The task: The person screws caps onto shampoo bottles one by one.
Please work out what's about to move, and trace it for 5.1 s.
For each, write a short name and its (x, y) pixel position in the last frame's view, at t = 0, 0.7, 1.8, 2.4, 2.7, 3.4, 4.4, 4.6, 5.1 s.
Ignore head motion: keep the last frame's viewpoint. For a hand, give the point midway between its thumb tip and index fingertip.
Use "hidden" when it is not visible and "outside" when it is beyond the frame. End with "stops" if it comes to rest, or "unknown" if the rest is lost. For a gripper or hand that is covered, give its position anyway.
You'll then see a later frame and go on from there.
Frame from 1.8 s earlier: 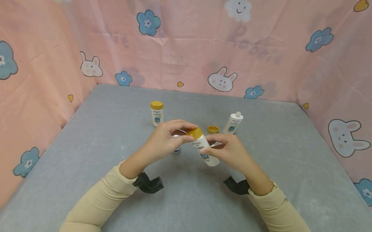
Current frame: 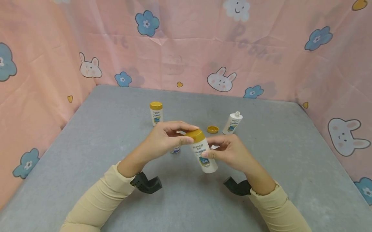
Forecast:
white shampoo bottle: (204, 156) (200, 115) (197, 125) stops
yellow bottle cap: (196, 136) (195, 99) (193, 113) stops
white shampoo bottle: (232, 124) (232, 124) (232, 124) (232, 124) (232, 124) (238, 125) (254, 116) (242, 121) (210, 141)
yellow bottle cap: (213, 130) (213, 130) (213, 130) (213, 130) (213, 130) (214, 129) (205, 117) (199, 122) (187, 125)
left hand: (201, 135) (201, 100) (196, 108) (225, 119) (226, 122) (222, 128) (210, 119) (203, 122) (193, 124)
right hand: (205, 148) (203, 110) (204, 111) (240, 106) (246, 111) (237, 120) (245, 111) (236, 116) (209, 136)

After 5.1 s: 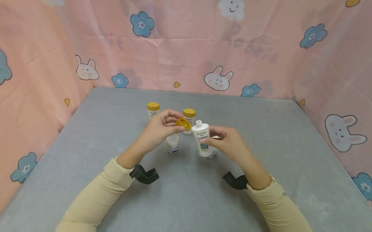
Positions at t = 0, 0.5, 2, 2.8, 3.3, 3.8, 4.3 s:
white shampoo bottle: (203, 140) (202, 148) (201, 153) stops
yellow bottle cap: (184, 124) (186, 128) (189, 139) stops
left hand: (189, 124) (192, 126) (195, 137) (197, 137) (196, 134) stops
right hand: (206, 136) (202, 143) (200, 150) stops

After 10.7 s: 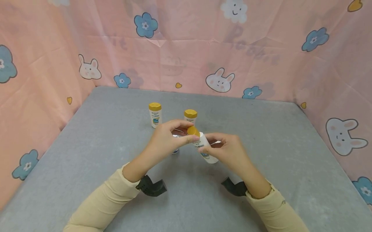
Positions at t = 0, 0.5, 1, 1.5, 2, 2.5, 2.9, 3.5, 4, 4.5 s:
white shampoo bottle: (205, 149) (206, 151) (206, 150) (207, 147) (207, 148) (208, 152) (207, 152) (207, 154) (213, 155) (227, 132)
yellow bottle cap: (194, 133) (194, 133) (194, 133) (195, 132) (195, 133) (196, 134) (197, 135) (197, 136) (202, 136) (224, 112)
left hand: (201, 132) (202, 133) (201, 134) (202, 132) (201, 133) (202, 134) (203, 135) (202, 135) (207, 135) (226, 120)
right hand: (204, 145) (204, 146) (204, 146) (206, 144) (205, 146) (205, 147) (205, 148) (205, 147) (211, 148) (230, 123)

